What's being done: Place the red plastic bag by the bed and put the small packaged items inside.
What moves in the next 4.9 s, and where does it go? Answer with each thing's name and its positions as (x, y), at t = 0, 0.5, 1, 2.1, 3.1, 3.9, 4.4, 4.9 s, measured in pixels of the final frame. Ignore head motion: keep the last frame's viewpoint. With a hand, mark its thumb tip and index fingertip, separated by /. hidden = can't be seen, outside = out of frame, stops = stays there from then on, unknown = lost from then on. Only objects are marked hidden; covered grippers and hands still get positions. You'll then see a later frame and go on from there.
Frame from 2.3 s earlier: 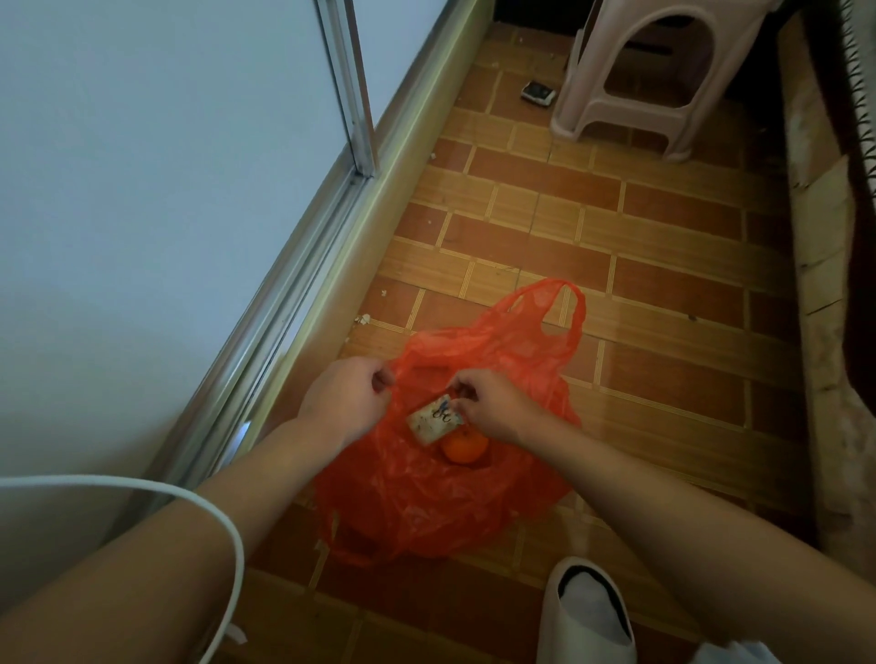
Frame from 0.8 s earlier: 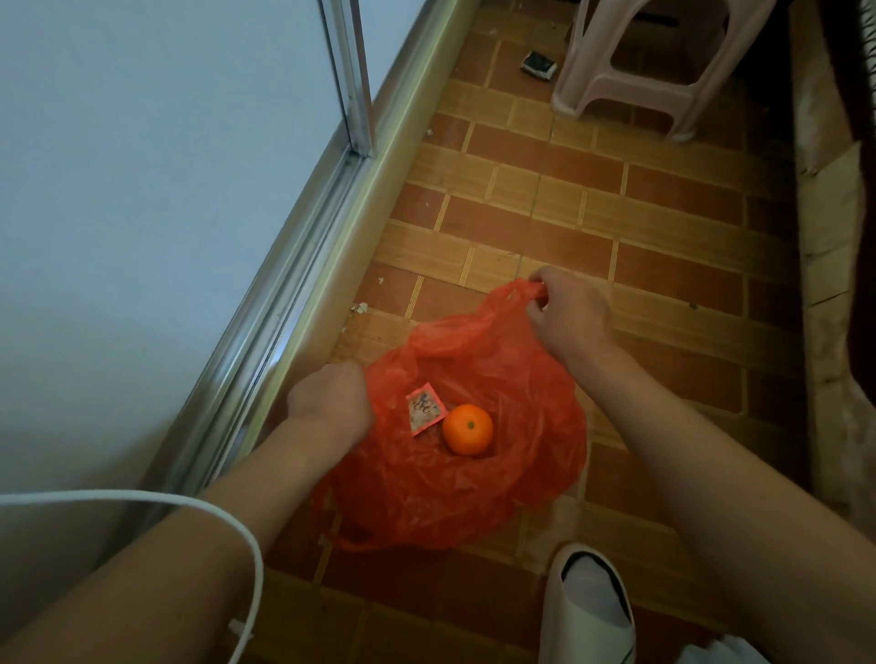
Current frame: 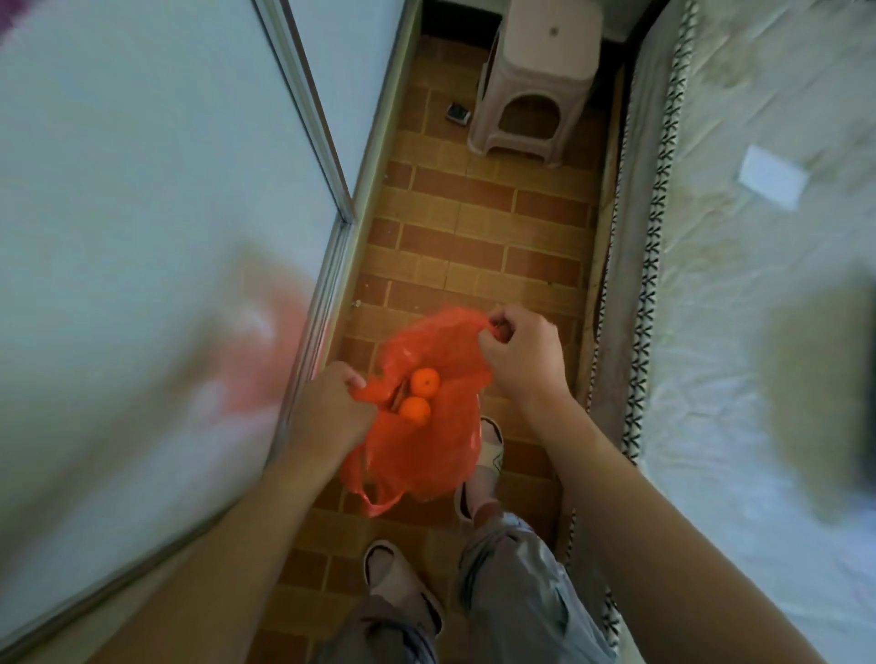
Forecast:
red plastic bag: (422, 411) (482, 542) (723, 394) outside outside (504, 83) (473, 140) (454, 146)
small pink and white packet: (398, 396) (430, 473) (633, 335) outside hidden hidden hidden hidden
left hand: (371, 410)/(367, 388) (386, 421)/(405, 411) (625, 155)/(654, 145) outside outside (479, 78)/(480, 72) (457, 117)/(461, 113) (456, 125)/(459, 115)
right hand: (486, 334)/(482, 336) (675, 372)/(671, 364) outside outside outside (530, 68)/(533, 41) (505, 130)/(488, 113) (476, 133)/(467, 93)

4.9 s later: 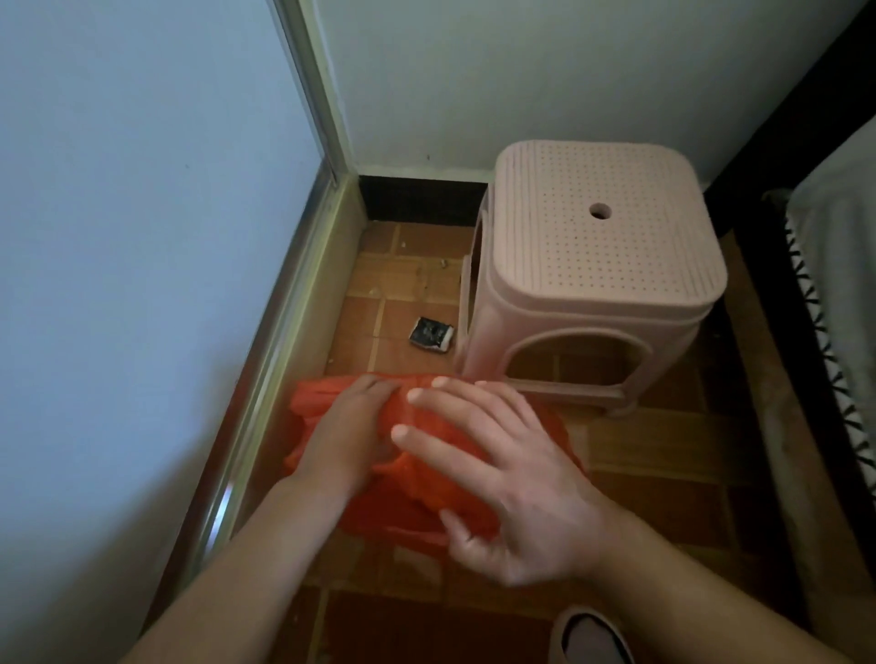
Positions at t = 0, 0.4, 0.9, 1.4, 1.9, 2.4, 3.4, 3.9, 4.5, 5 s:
red plastic bag: (408, 465) (421, 468) (427, 463) (439, 470) (442, 469) (451, 482) (454, 478) (448, 477) (444, 474) (425, 484)
left hand: (409, 419)/(416, 385) (378, 440)/(382, 374) (340, 460)/(398, 416) (345, 485)/(359, 411) (410, 433)/(382, 408) (404, 503)/(372, 416) (406, 462)/(429, 412) (395, 446)/(414, 397) (391, 444)/(406, 398) (360, 449)/(351, 400)
right hand: (447, 508)/(404, 416) (451, 540)/(410, 480) (455, 529)/(414, 509) (545, 489)/(532, 447) (461, 441)/(443, 422) (510, 541)/(495, 428) (448, 632)/(409, 566) (482, 484)/(466, 431) (463, 453)/(451, 413) (410, 364)/(404, 327)

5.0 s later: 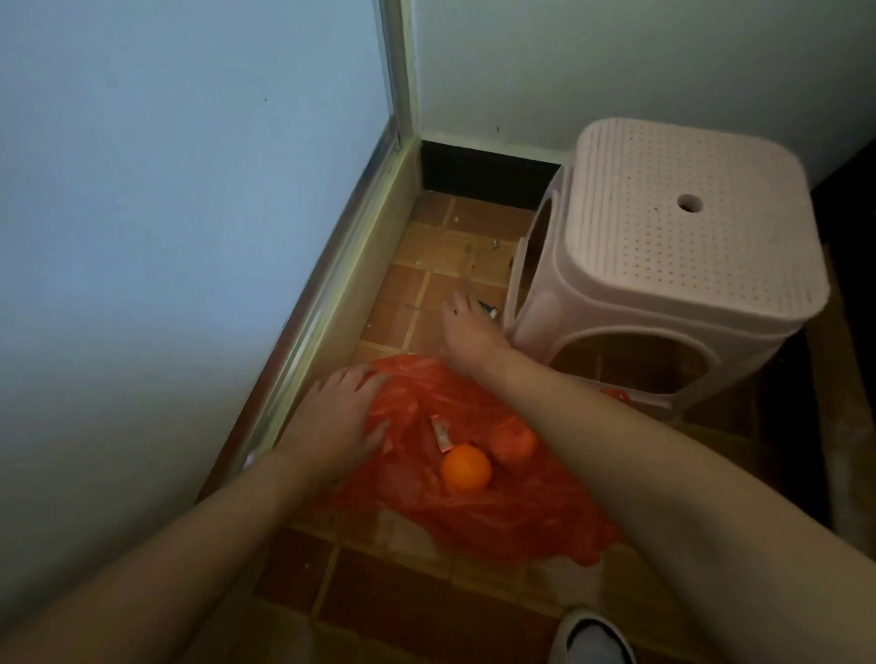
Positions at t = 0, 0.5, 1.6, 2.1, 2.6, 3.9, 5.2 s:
red plastic bag: (452, 463) (454, 457) (453, 457) (465, 458) (472, 456) (504, 453) hidden
small black box: (487, 311) hidden (447, 439) (432, 451) (434, 452) (434, 452) hidden
left hand: (392, 418)/(389, 367) (352, 433)/(351, 387) (348, 434)/(343, 412) (368, 437)/(360, 388) (369, 443)/(370, 411) (438, 385)/(427, 381) unknown
right hand: (449, 341)/(447, 303) (464, 323)/(462, 291) (455, 461)/(440, 414) (455, 457)/(445, 422) (439, 486)/(439, 477) (625, 423)/(629, 432) unknown

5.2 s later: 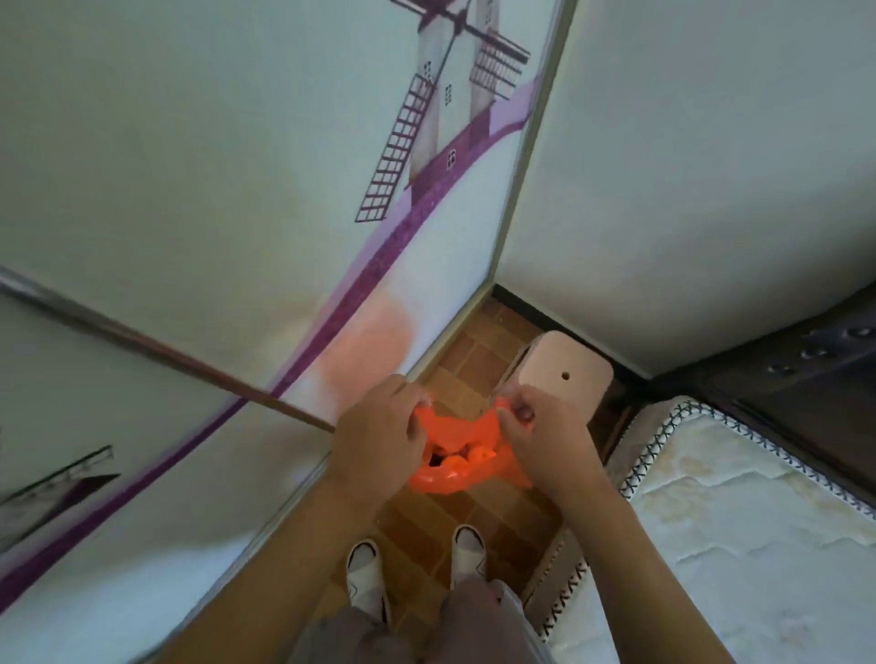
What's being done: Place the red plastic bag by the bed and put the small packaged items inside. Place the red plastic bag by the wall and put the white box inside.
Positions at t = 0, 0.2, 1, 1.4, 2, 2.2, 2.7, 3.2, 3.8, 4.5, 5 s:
red plastic bag: (461, 452) (438, 471) outside outside outside outside hidden hidden hidden hidden hidden
small black box: (437, 459) (423, 477) hidden hidden hidden hidden hidden outside hidden hidden hidden
left hand: (421, 420)/(430, 407) (379, 432)/(388, 421) outside outside unknown
right hand: (500, 411)/(500, 412) (470, 404)/(476, 416) outside outside unknown

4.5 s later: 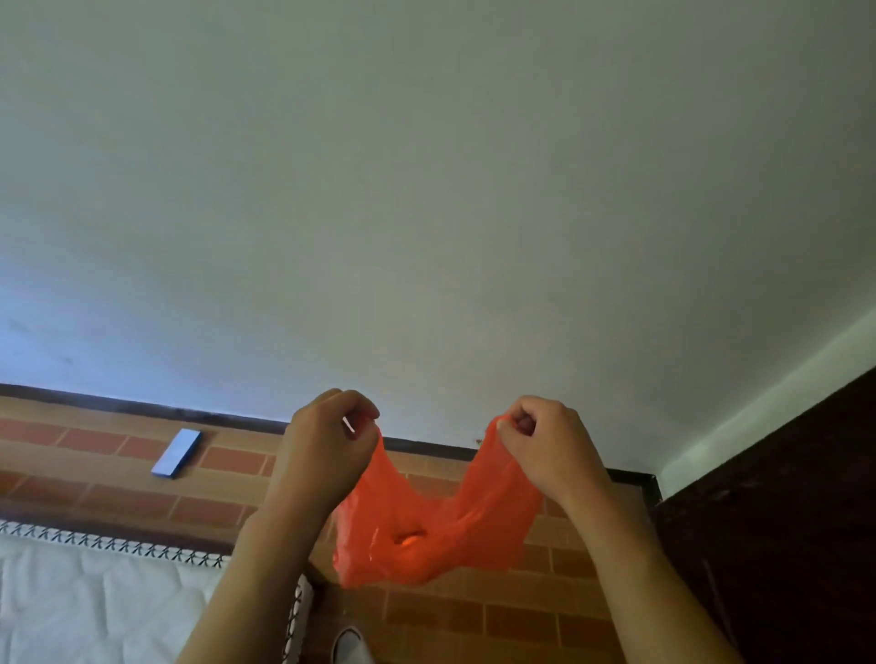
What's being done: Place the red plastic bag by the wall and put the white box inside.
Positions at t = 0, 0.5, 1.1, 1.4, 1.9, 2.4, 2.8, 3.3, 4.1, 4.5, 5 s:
red plastic bag: (431, 527) (354, 380) (300, 306) (291, 293) (244, 309) (132, 327) (64, 324) (37, 335) (93, 399) (134, 423) (166, 453)
small black box: hidden hidden hidden (284, 289) (193, 315) (106, 339) hidden hidden (79, 418) (117, 440) (148, 468)
left hand: (365, 428)/(379, 420) (303, 326)/(313, 316) (239, 282)/(245, 269) (226, 281)/(229, 270) (158, 297)/(158, 282) (70, 337)/(67, 326) outside outside (75, 419)/(68, 411) (108, 443)/(103, 436) (123, 461)/(124, 460)
right hand: (501, 419)/(504, 434) (407, 304)/(409, 313) (322, 246)/(325, 252) (291, 238)/(291, 241) (224, 247)/(225, 250) (141, 281)/(142, 285) (81, 276)/(81, 279) (45, 296)/(46, 298) (120, 378)/(120, 378) (150, 400)/(146, 401) (156, 435)/(149, 439)

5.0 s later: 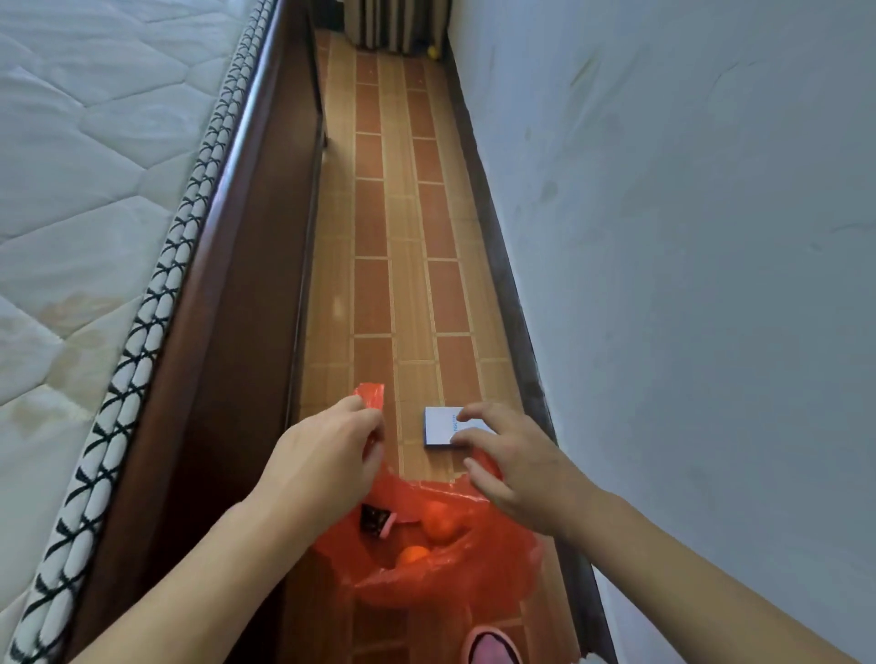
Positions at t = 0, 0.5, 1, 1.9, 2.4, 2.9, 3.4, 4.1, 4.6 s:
red plastic bag: (427, 541) (412, 550) (440, 560) (434, 543) (430, 530) (447, 515) (447, 511) (450, 524) (446, 542)
left hand: (379, 441)/(382, 440) (336, 489)/(334, 481) (433, 486)/(449, 451) (423, 529)/(434, 483) (396, 472)/(418, 407) (431, 490)/(407, 428) (379, 457)/(414, 422) (381, 489)/(407, 438) (377, 498)/(409, 454)
right hand: (470, 459)/(456, 443) (437, 542)/(417, 483) (450, 520)/(447, 464) (467, 544)/(451, 484) (487, 523)/(460, 507) (469, 517)/(490, 440) (518, 511)/(517, 445) (421, 634)/(408, 552) outside/(419, 618)

